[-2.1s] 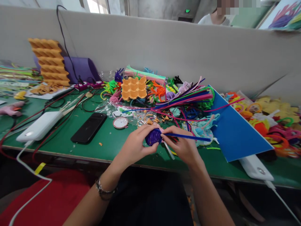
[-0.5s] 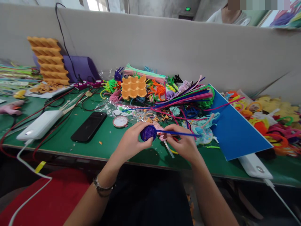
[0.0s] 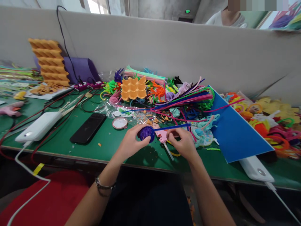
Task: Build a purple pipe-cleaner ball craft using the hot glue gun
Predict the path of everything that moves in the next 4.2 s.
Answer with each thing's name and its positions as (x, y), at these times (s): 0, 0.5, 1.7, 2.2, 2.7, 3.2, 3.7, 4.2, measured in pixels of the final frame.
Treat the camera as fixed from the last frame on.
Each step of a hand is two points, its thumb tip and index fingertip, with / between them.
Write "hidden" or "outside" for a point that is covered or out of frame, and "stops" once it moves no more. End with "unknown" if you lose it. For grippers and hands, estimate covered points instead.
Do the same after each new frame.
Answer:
purple pipe-cleaner ball: (146, 134) (149, 131) (152, 137) (159, 139) (157, 137) (154, 140) stops
blue pipe cleaner: (173, 127) (171, 122) (180, 138) (190, 145) (193, 152) (183, 146) (178, 151) (180, 155)
left hand: (148, 136)/(151, 128) (151, 133)/(154, 125) (154, 143)/(159, 130) (161, 144)/(163, 131) (161, 143)/(160, 127) (155, 145)/(157, 132) (155, 145)/(156, 134) (157, 145)/(157, 134)
right hand: (169, 134)/(167, 137) (168, 129)/(168, 132) (159, 136)/(160, 138) (164, 137)/(165, 141) (167, 139)/(167, 142) (164, 142)/(162, 143) (160, 142)/(160, 145) (164, 145)/(162, 146)

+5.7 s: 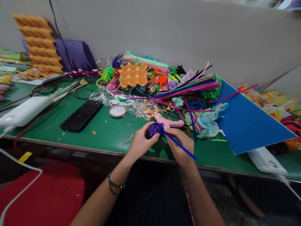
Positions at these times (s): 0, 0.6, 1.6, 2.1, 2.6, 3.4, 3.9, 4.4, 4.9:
purple pipe-cleaner ball: (155, 131) (152, 127) (147, 126) (146, 125) (143, 124) (151, 96) (153, 102) (156, 107) (155, 108)
blue pipe cleaner: (180, 146) (175, 133) (167, 119) (163, 118) (162, 117) (166, 97) (172, 104) (178, 105) (178, 105)
yellow and red handled scissors: (178, 140) (178, 140) (184, 126) (200, 111) (190, 108) (179, 106) (170, 107) (169, 111) (168, 112)
left hand: (158, 134)/(158, 125) (155, 130)/(151, 123) (150, 125)/(146, 123) (149, 124)/(145, 123) (147, 121)/(143, 120) (153, 95)/(153, 95) (159, 102)/(158, 100) (161, 108)/(160, 104) (160, 109)/(158, 104)
right hand: (167, 135)/(163, 132) (188, 121)/(182, 121) (182, 127)/(181, 131) (201, 116)/(213, 113) unknown

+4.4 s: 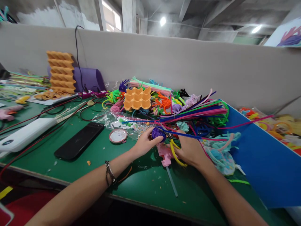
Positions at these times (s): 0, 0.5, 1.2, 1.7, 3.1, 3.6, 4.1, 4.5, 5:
purple pipe-cleaner ball: (159, 134) (158, 135) (157, 133) (152, 131) (153, 133) stops
yellow and red handled scissors: (174, 144) (173, 145) (180, 138) (178, 137) (177, 141) (177, 140) (178, 138) (180, 139) (177, 140)
left hand: (164, 137)/(163, 131) (163, 138)/(161, 131) (159, 133)/(160, 129) (155, 131)/(155, 126) (155, 137)/(156, 127) (155, 135)/(155, 127) (155, 133)/(155, 129) (153, 131)/(155, 132) (157, 132)/(157, 130)
right hand: (170, 142)/(173, 137) (170, 143)/(173, 138) (176, 134)/(177, 139) (177, 139)/(180, 140) (179, 143)/(176, 138) (175, 142)/(176, 138) (180, 140)/(181, 138) (179, 141)/(181, 139) (172, 139)/(178, 139)

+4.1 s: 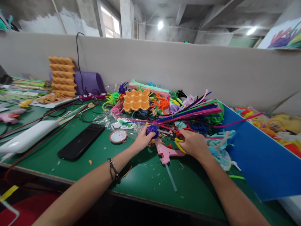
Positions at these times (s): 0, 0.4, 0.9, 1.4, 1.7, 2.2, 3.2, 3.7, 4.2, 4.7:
purple pipe-cleaner ball: (152, 131) (151, 131) (153, 132) (151, 130) (152, 130) (151, 130) (153, 131) (154, 135) (157, 134) (161, 141)
left hand: (154, 133)/(154, 129) (152, 130)/(154, 131) (155, 132)/(156, 129) (153, 129)/(153, 127) (154, 131)/(153, 127) (154, 131)/(154, 129) (153, 132)/(155, 128) (153, 136)/(157, 129) (156, 140)/(158, 131) (163, 146)/(163, 135)
right hand: (178, 139)/(179, 136) (177, 140)/(179, 138) (170, 138)/(176, 138) (173, 139)/(179, 140) (176, 140)/(180, 140) (179, 141)/(179, 139) (178, 138)/(181, 137) (176, 139)/(179, 138) (179, 139)/(183, 140) (174, 137)/(171, 133)

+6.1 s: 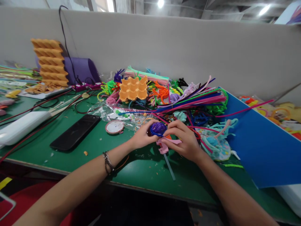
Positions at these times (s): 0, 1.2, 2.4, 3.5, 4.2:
left hand: (159, 137)/(162, 125) (162, 137)/(163, 124) (161, 136)/(163, 126) (157, 135)/(162, 125) (153, 137)/(161, 125)
right hand: (163, 139)/(164, 137) (167, 132)/(169, 134) (167, 133)/(166, 131) stops

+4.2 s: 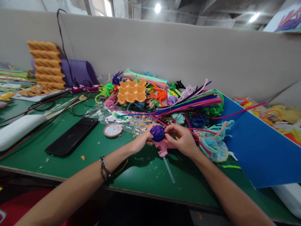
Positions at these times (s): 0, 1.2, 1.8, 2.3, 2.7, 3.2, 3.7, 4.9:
purple pipe-cleaner ball: (158, 133) (158, 133) (159, 134) (161, 139) (161, 141) (161, 137) (160, 138) (163, 137)
left hand: (152, 139)/(160, 127) (152, 141)/(159, 127) (153, 142)/(162, 128) (154, 146)/(164, 132) (154, 148)/(165, 134) (155, 145)/(165, 130) stops
right hand: (165, 135)/(164, 134) (167, 136)/(165, 134) (166, 136)/(166, 136) (167, 143)/(170, 137) (169, 145)/(172, 138) (168, 141)/(171, 135) (167, 142)/(170, 135) (171, 138)/(172, 133)

